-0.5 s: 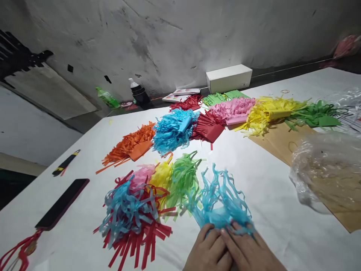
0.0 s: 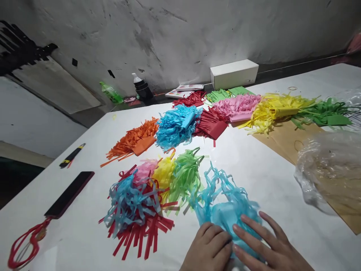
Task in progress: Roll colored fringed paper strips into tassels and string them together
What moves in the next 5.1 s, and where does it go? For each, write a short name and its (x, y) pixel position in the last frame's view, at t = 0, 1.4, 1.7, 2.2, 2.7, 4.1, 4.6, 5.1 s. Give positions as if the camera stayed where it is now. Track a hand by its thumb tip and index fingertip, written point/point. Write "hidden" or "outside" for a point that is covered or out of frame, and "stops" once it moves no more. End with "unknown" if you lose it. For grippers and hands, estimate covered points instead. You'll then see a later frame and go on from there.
light blue fringed paper sheet: (226, 213) (225, 212) (228, 222) (224, 220) (227, 224) (224, 208) (228, 209) (230, 208)
left hand: (231, 248)/(234, 247) (225, 249)/(228, 247) (226, 249)/(229, 247) (225, 252)/(227, 250) (225, 247)/(225, 246) (212, 205)/(214, 210) (228, 225)/(230, 221) (225, 228)/(230, 222)

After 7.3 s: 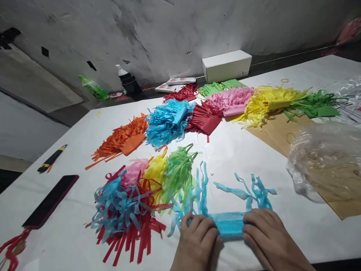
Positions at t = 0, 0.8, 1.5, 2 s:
left hand: (215, 233)/(220, 235) (225, 228)/(228, 230) (213, 224)/(217, 229) (225, 227)/(228, 232)
right hand: (248, 229)/(243, 232) (240, 230)/(231, 230) (251, 217)/(246, 219) (236, 225)/(234, 234)

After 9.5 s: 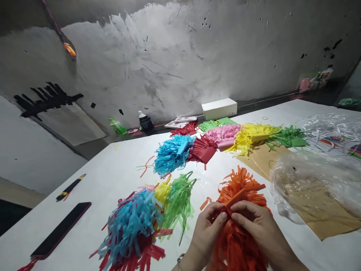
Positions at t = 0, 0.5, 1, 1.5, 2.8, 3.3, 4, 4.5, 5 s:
stack of orange fringed paper: (237, 212) (237, 213) (237, 210) (236, 211) hidden (124, 155) (136, 171) stops
orange fringed paper sheet: hidden hidden hidden hidden (258, 191) (249, 196) (231, 206) (233, 227) (267, 214)
right hand: (232, 215)/(229, 211) (231, 214)/(229, 212) (238, 211)/(231, 196) (250, 209)/(239, 193) (277, 188)/(264, 181) unknown

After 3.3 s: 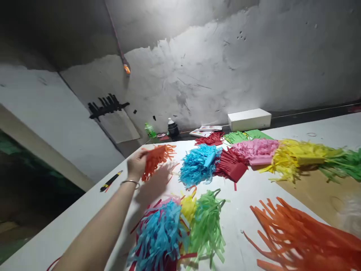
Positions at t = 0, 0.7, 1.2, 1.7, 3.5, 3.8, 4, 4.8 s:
stack of orange fringed paper: (156, 159) (163, 176) stops
orange fringed paper sheet: (315, 249) (296, 262) outside outside outside outside outside outside
left hand: (153, 152)/(150, 152) outside/(305, 265) outside outside outside outside outside outside

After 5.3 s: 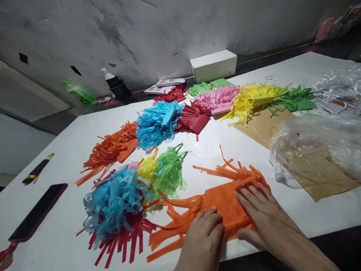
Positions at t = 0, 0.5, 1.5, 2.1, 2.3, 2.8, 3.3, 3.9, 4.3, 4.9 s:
left hand: (219, 229)/(227, 229) (210, 209)/(216, 212) (212, 206)/(217, 206) (204, 208)/(209, 215) (203, 205)/(205, 211) (214, 210)/(216, 213) (212, 215)/(217, 215) (203, 216)/(208, 219) (204, 211)/(210, 215) (212, 214)/(216, 218)
right hand: (235, 222)/(234, 196) (245, 204)/(243, 211) (234, 208)/(223, 204) (236, 195)/(238, 205) (236, 190)/(237, 199) (230, 207)/(228, 216) (244, 212)/(232, 212) (245, 209)/(235, 214) (238, 207)/(228, 208) (226, 214)/(222, 223)

